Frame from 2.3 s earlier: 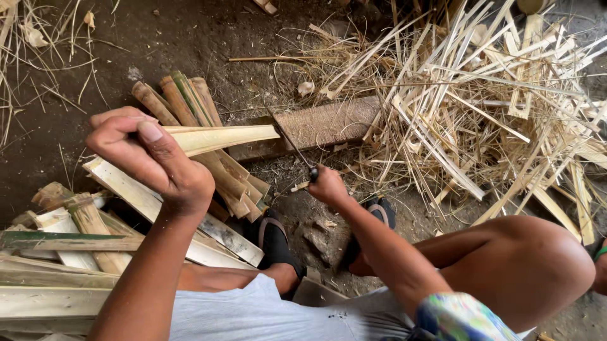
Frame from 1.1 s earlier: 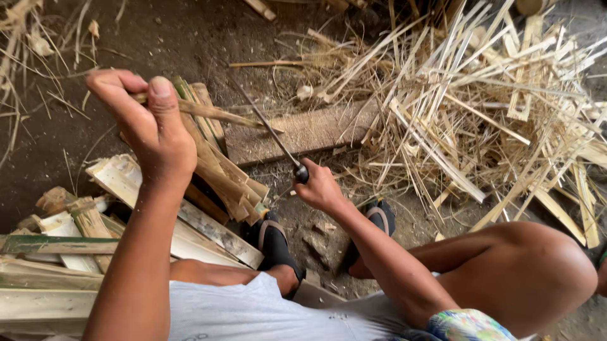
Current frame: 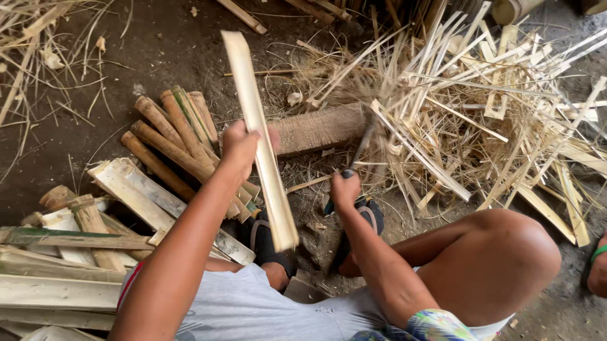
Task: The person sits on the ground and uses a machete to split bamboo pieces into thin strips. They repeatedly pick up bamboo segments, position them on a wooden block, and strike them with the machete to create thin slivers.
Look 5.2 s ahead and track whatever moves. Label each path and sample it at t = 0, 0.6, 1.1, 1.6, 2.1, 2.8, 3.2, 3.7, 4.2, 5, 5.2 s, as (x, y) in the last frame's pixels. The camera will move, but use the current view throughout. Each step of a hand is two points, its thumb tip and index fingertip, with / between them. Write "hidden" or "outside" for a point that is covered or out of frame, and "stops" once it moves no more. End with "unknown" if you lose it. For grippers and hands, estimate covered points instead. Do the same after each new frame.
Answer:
machete with dark handle: (360, 152) (301, 154) (222, 139) (290, 150) (272, 157) (298, 147) (290, 156) (294, 157) (245, 126) (301, 139) (297, 136)
green-backed bamboo slat: (259, 140) (225, 128) (242, 138) (239, 137) (233, 133) (219, 132) (234, 134) (233, 130) (230, 113) (218, 107) (221, 102)
left hand: (259, 138)/(263, 130) (155, 84)/(167, 95) (166, 121)/(182, 134) (152, 117)/(175, 136) (136, 112)/(163, 130) (133, 99)/(187, 114) (170, 105)/(210, 129) (167, 96)/(205, 116) (211, 96)/(194, 94) (186, 71)/(170, 77) (183, 67)/(166, 67)
right hand: (332, 175)/(338, 175) (308, 191)/(313, 186) (280, 203)/(284, 190) (303, 187)/(304, 176) (296, 201)/(299, 189) (310, 193)/(318, 189) (304, 195)/(305, 190) (310, 197)/(310, 194) (297, 201)/(303, 198) (316, 184)/(320, 183) (318, 187)/(320, 183)

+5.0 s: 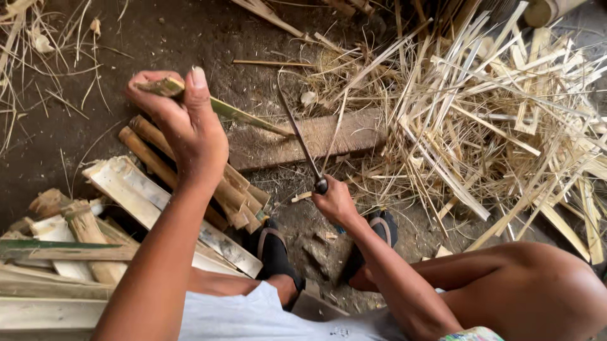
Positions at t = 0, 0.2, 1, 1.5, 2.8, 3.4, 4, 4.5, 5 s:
machete with dark handle: (302, 142) (298, 138) (309, 154) (310, 150) (312, 146) (284, 143) (298, 149) (300, 136) (305, 102)
green-backed bamboo slat: (223, 109) (225, 103) (148, 168) (174, 160) (152, 151) stops
brown bamboo slat with grey-mottled inside: (204, 230) (204, 230) (204, 230) (204, 230) (110, 226) (191, 122) (205, 140) (224, 144) (307, 174)
left hand: (192, 70)/(174, 75) (189, 65)/(170, 64) (170, 169)/(149, 176) (178, 181)/(166, 182) (173, 188)/(189, 170) (234, 78)/(222, 72) (203, 74)/(208, 70) (252, 103)/(237, 93) (323, 155)/(308, 120)
right hand: (315, 188)/(320, 187) (317, 191)/(318, 187) (316, 193)/(321, 194) (317, 195)/(322, 195) (315, 192)/(321, 193) (299, 178)/(305, 166) (313, 183)/(318, 177) (312, 178)/(318, 171) (350, 227)/(345, 202)

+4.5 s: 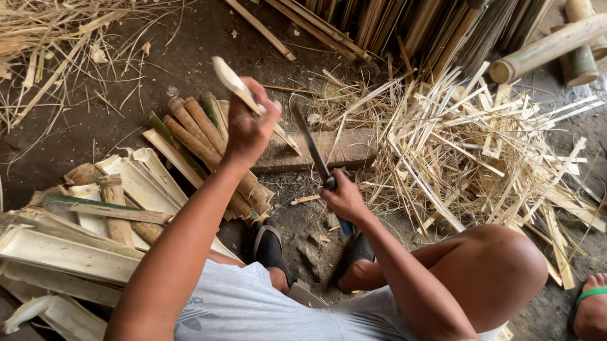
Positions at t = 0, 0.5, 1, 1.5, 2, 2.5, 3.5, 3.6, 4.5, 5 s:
machete with dark handle: (314, 152) (323, 105) (333, 109) (326, 114) (346, 111) (339, 106) (335, 76) (327, 74) (297, 125) (287, 153)
brown bamboo slat with grey-mottled inside: (261, 109) (318, 154) (321, 154) (318, 153) (329, 147) (326, 142) (304, 119) (308, 123) (318, 78) (309, 106)
thin bamboo edge strip: hidden hidden hidden hidden hidden hidden hidden hidden (390, 8) (356, 91)
thin bamboo edge strip: hidden hidden hidden hidden hidden hidden hidden hidden outside (341, 51)
left hand: (276, 112)/(264, 103) (334, 165)/(323, 132) (334, 165)/(318, 139) (339, 161)/(321, 143) (334, 152)/(319, 144) (329, 144)/(319, 140) unknown
right hand: (322, 192)/(328, 186) (354, 219)/(351, 197) (357, 221)/(356, 203) (350, 220)/(360, 201) (365, 217)/(383, 204) (351, 196)/(368, 185) (380, 176)/(389, 153) (369, 169)/(375, 149) (327, 160)/(330, 150) (305, 185)/(313, 182)

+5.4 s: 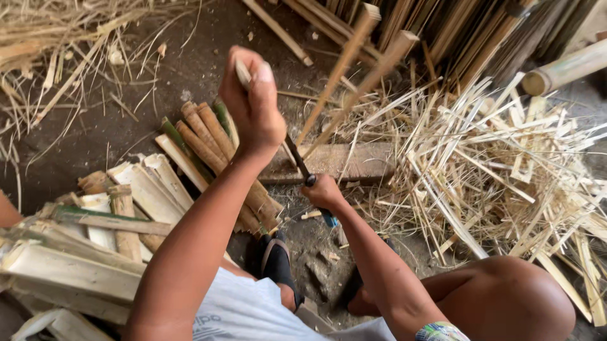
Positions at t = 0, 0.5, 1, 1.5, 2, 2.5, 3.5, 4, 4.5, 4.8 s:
machete with dark handle: (296, 156) (290, 146) (276, 123) (304, 119) (317, 134) (385, 171) (262, 180) (307, 174) (308, 171) (317, 162)
brown bamboo slat with grey-mottled inside: (266, 114) (256, 120) (258, 124) (258, 125) (261, 126) (263, 126) (269, 151) (263, 151) (254, 146) (249, 141)
thin bamboo edge strip: (334, 78) (303, 74) (275, 86) hidden hidden hidden hidden hidden hidden hidden
left hand: (261, 67)/(261, 76) (253, 69)/(244, 85) (257, 97)/(245, 107) (248, 96)/(237, 101) (250, 92)/(242, 97) (239, 82)/(236, 97) (216, 127)/(200, 124) (214, 132)/(187, 118) (201, 134)/(182, 122) (188, 126)/(175, 112)
right hand: (304, 188)/(313, 192) (301, 192)/(306, 189) (294, 190)/(301, 190) (311, 188)/(317, 186) (310, 190)/(316, 189) (357, 199)/(358, 206) (306, 246)/(308, 232) (321, 218)/(325, 210) (322, 210)/(325, 210) (330, 208)/(331, 206)

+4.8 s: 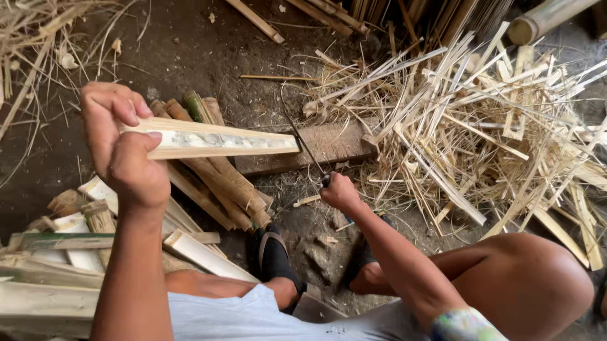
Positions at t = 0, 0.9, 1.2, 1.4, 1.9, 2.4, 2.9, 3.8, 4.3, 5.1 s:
machete with dark handle: (305, 147) (279, 145) (256, 148) (243, 152) (296, 153) (315, 145) (274, 148) (309, 147) (264, 137) (307, 149)
brown bamboo slat with grey-mottled inside: (213, 141) (248, 158) (249, 156) (251, 154) (225, 134) (227, 132) (249, 150) (227, 137) (245, 134) (226, 124)
left hand: (143, 136)/(125, 123) (203, 145)/(211, 161) (189, 144)/(201, 156) (189, 145)/(199, 158) (135, 103)/(163, 132) (150, 100)/(166, 133) (203, 138)/(211, 148) (133, 111)/(153, 140) (218, 121)/(201, 118) (192, 108)/(171, 99)
right hand: (324, 191)/(326, 189) (310, 226)/(316, 222) (300, 233)/(308, 226) (307, 234)/(311, 222) (314, 188)/(316, 179) (331, 187)/(333, 188) (328, 231)/(335, 224) (341, 192)/(343, 192) (315, 227)/(322, 220) (329, 197)/(332, 192)

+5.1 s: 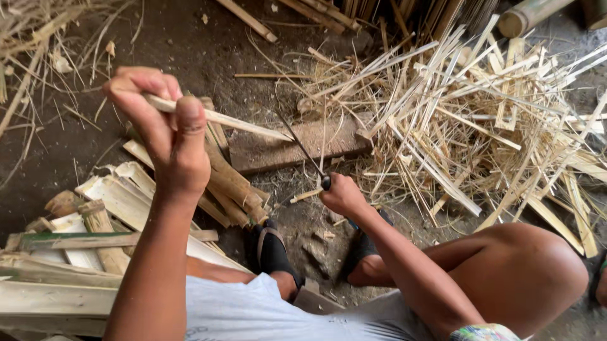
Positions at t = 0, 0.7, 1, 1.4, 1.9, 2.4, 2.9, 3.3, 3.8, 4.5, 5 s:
machete with dark handle: (302, 147) (292, 144) (301, 145) (281, 128) (306, 140) (302, 144) (314, 156) (350, 152) (315, 153) (294, 149) (290, 163)
brown bamboo slat with grey-mottled inside: (220, 118) (226, 111) (229, 110) (245, 113) (220, 102) (232, 99) (293, 169) (229, 94) (209, 111) (213, 125) (210, 122)
left hand: (187, 103)/(165, 96) (188, 74)/(171, 79) (199, 73)/(174, 83) (226, 77)/(204, 91) (169, 49)/(155, 69) (201, 53)/(182, 69) (289, 113)/(295, 133) (249, 106)/(244, 90) (217, 93)/(222, 83) (127, 102)/(178, 109) (127, 93)/(165, 109)
right hand: (325, 193)/(328, 188) (321, 194)/(324, 193) (324, 195)/(327, 192) (305, 206)/(310, 200) (324, 183)/(329, 179) (322, 191)/(327, 188) (329, 197)/(334, 195) (337, 184)/(348, 181) (322, 196)/(329, 191) (308, 191)/(309, 176) (307, 202)/(308, 185)

